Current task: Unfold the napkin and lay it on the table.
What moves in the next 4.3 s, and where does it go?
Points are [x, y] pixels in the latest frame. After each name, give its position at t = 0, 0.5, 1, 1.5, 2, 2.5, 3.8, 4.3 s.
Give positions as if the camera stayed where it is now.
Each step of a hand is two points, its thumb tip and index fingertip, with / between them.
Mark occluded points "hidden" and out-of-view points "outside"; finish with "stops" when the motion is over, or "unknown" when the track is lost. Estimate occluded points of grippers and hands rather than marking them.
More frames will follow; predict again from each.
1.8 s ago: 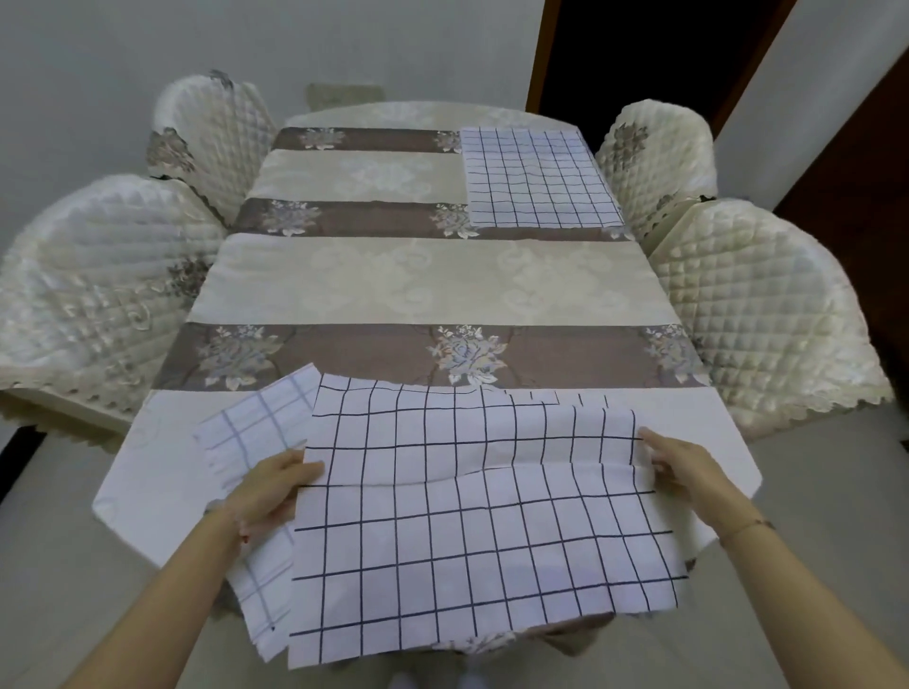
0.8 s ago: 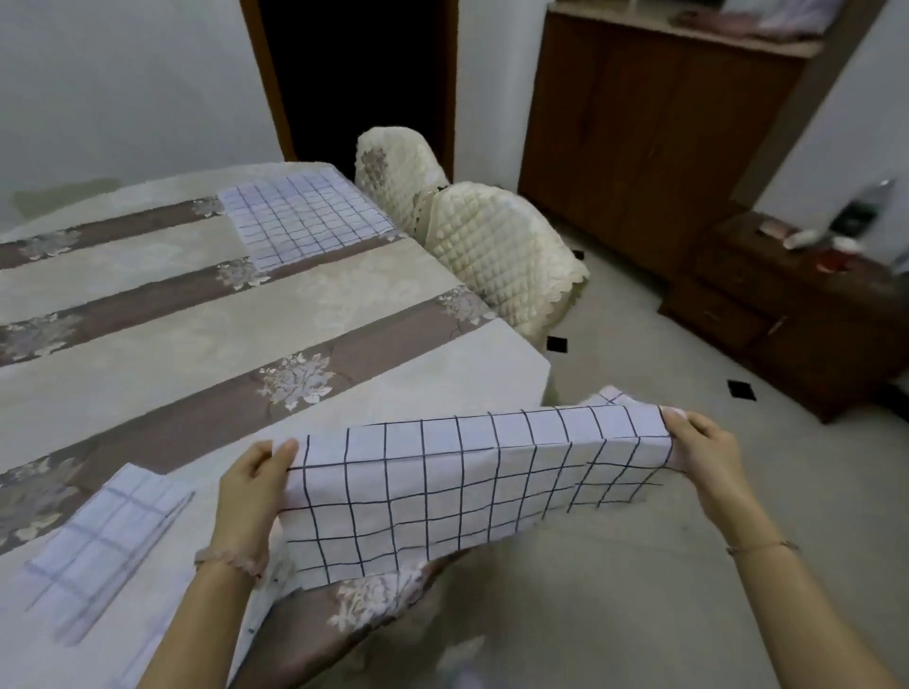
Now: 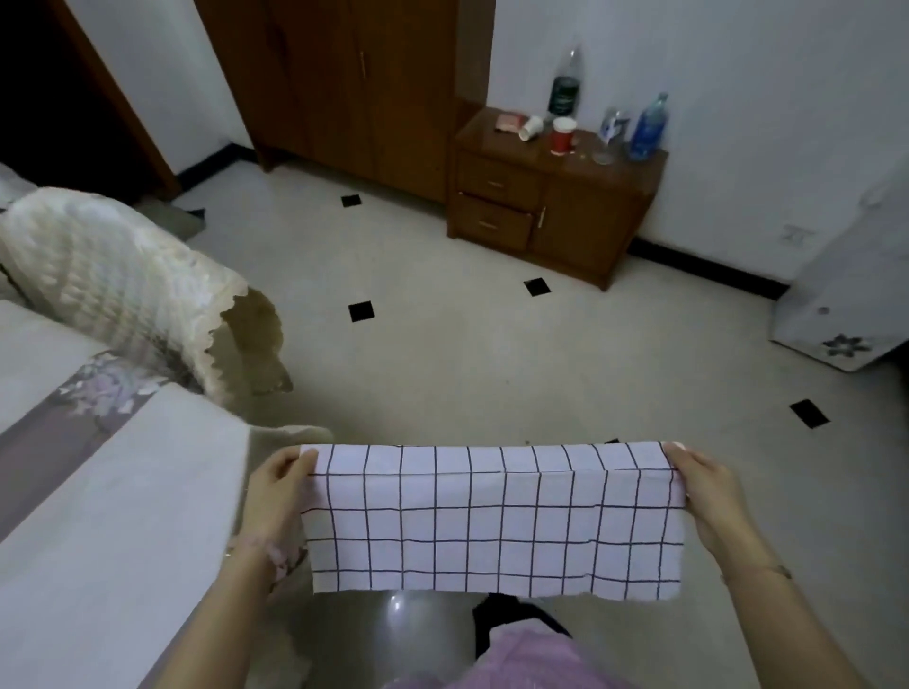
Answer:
white napkin with black grid: [490, 497] [475, 305] [374, 170] [184, 94] [13, 174] outside outside outside
left hand: [316, 449]/[325, 450] [337, 296]/[344, 297] [250, 183]/[258, 184] [58, 122]/[70, 105] outside outside [117, 526]/[94, 571] [16, 476]/outside
right hand: [663, 448]/[652, 460] [591, 254]/[584, 266] [452, 115]/[447, 119] [203, 36]/[198, 41] outside outside outside outside

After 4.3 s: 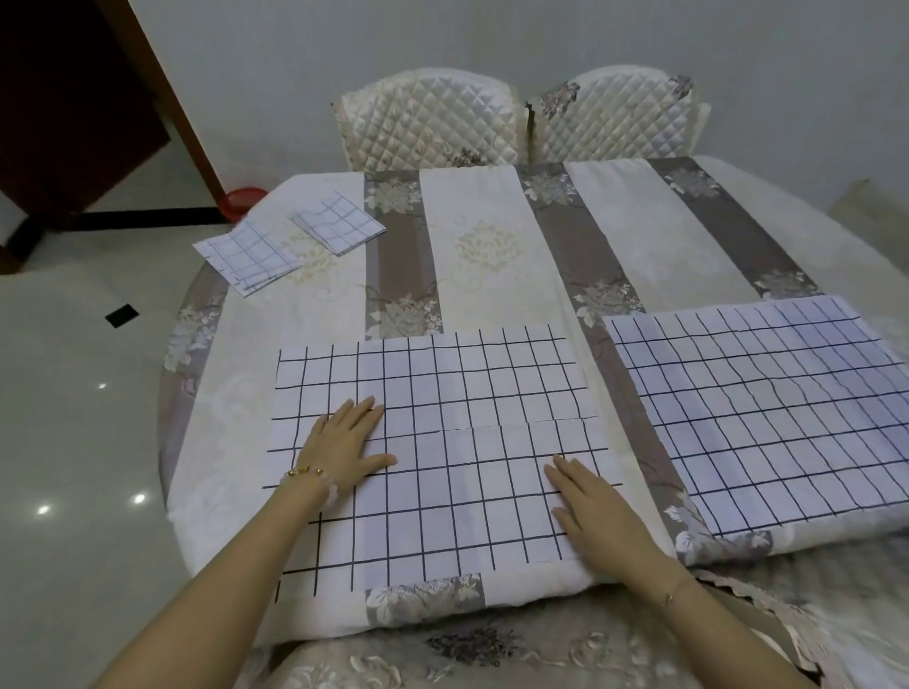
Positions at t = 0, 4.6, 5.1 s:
white napkin with black grid: [447, 452] [217, 173] [217, 173]
left hand: [399, 455]/[378, 401] [168, 241]/[159, 240] [268, 203]/[299, 203]
right hand: [553, 502]/[547, 458] [197, 211]/[186, 208] [257, 249]/[280, 256]

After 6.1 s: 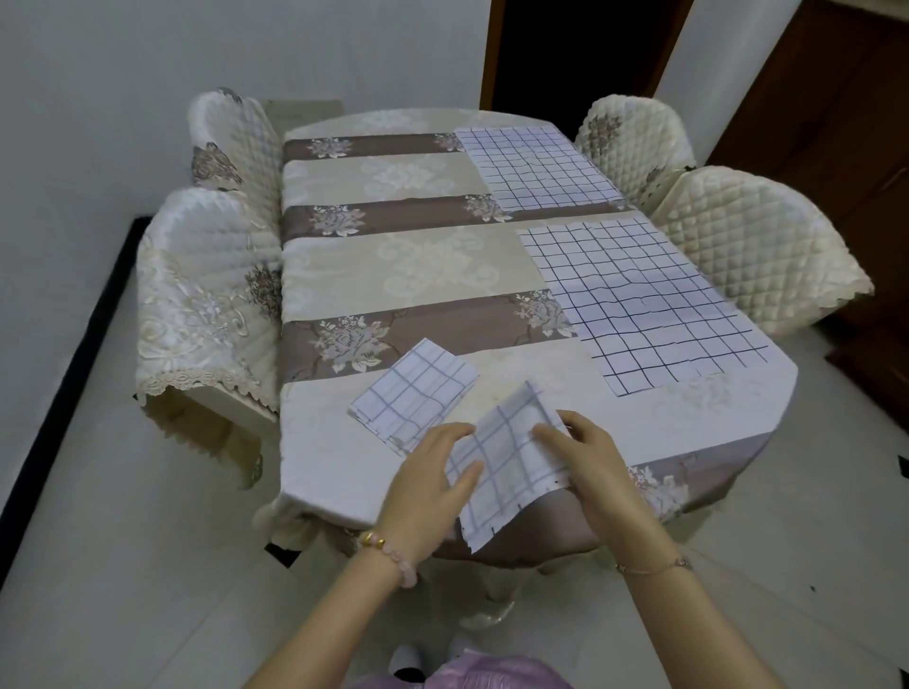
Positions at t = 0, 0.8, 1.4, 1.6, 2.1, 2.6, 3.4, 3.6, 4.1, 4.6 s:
white napkin with black grid: [506, 462] [483, 432] [488, 468] [486, 479] [452, 486] [435, 477] [436, 472] [475, 468] [463, 473] [476, 480]
left hand: [482, 454]/[476, 421] [438, 406]/[440, 413] [414, 419]/[420, 417] [409, 467]/[413, 463] [377, 466]/[356, 444] [519, 506]/[505, 473] [481, 480]/[488, 493] [412, 423]/[418, 435] [333, 360]/[339, 367] [346, 490]/[346, 483]
right hand: [535, 426]/[528, 419] [515, 412]/[517, 414] [555, 385]/[549, 386] [549, 407]/[545, 410] [536, 509]/[521, 505] [516, 476]/[500, 462] [511, 483]/[509, 490] [549, 461]/[547, 465] [580, 394]/[572, 396] [578, 405]/[571, 406]

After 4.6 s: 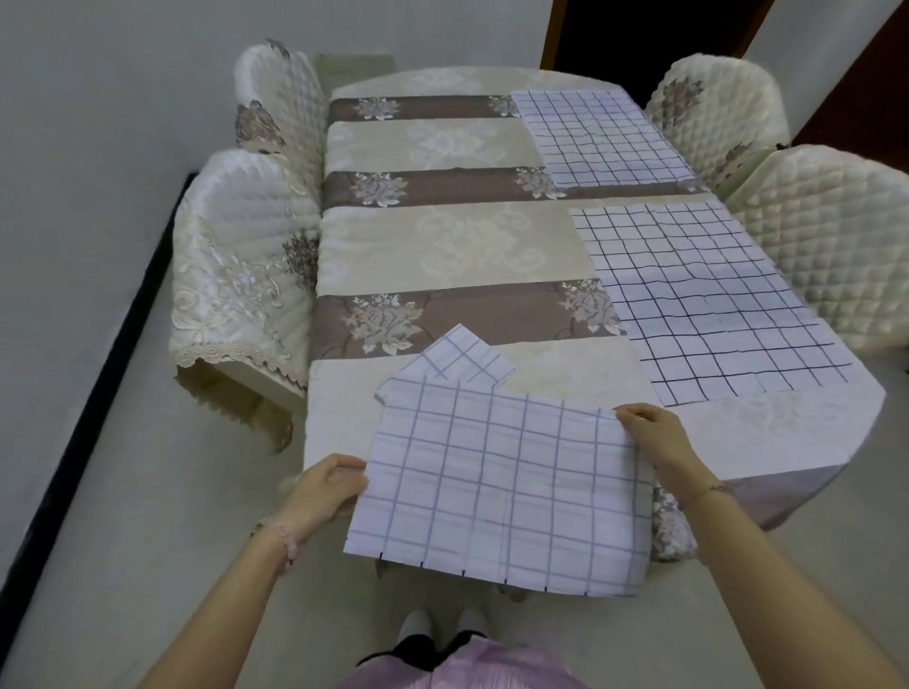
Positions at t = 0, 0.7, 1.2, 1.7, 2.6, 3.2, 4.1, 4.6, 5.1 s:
white napkin with black grid: [501, 483] [529, 482] [505, 478] [488, 403] [497, 463] [495, 479] outside outside outside
left hand: [367, 479]/[367, 471] [410, 478]/[412, 469] [422, 430]/[428, 421] [314, 309]/[317, 316] [337, 432]/[332, 422] [290, 446]/[293, 441] outside outside outside
right hand: [620, 414]/[612, 413] [435, 492]/[434, 460] [518, 420]/[522, 443] [651, 339]/[651, 350] [650, 384]/[649, 388] [648, 410]/[665, 439] [169, 488]/[172, 506] [74, 350]/[88, 368] [99, 203]/[110, 221]

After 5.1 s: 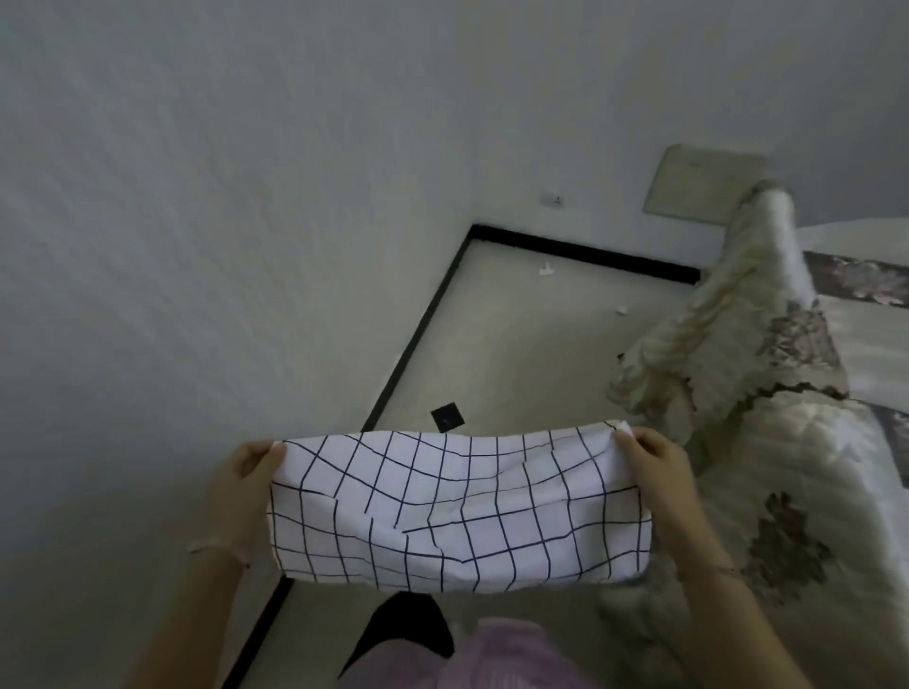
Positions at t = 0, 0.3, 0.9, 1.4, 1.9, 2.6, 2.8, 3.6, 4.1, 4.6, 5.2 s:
white napkin with black grid: [460, 509] [497, 444] [650, 294] [783, 367] [804, 426] [806, 455] [813, 447] [819, 439] [814, 451] [823, 440] [826, 448]
left hand: [282, 445]/[288, 443] [389, 308]/[392, 311] [617, 92]/[621, 93] [821, 125]/[822, 131] [908, 222]/[907, 226] [899, 257]/[902, 257] [908, 253]/outside outside [844, 302]/[863, 300] outside [856, 308]/[884, 320]
right hand: [617, 432]/[610, 450] [645, 351]/[634, 362] [883, 185]/[860, 189] outside outside outside outside outside outside outside outside

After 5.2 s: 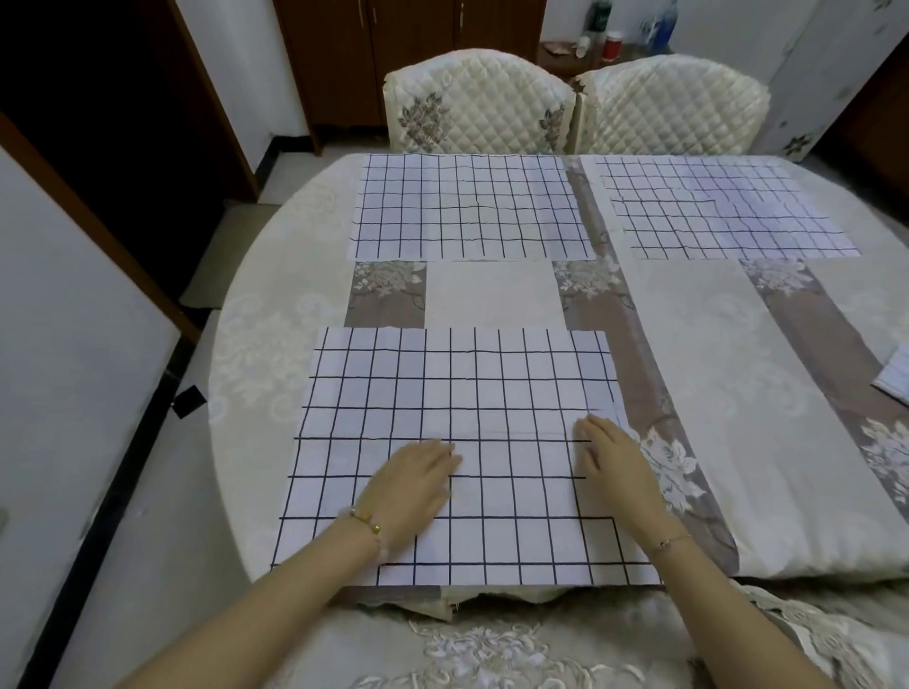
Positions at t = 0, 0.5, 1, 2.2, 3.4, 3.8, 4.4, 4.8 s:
left hand: [442, 505]/[453, 473] [461, 534]/[480, 498] [408, 465]/[395, 407] unknown
right hand: [592, 449]/[577, 434] [592, 438]/[588, 408] [594, 492]/[585, 455] unknown

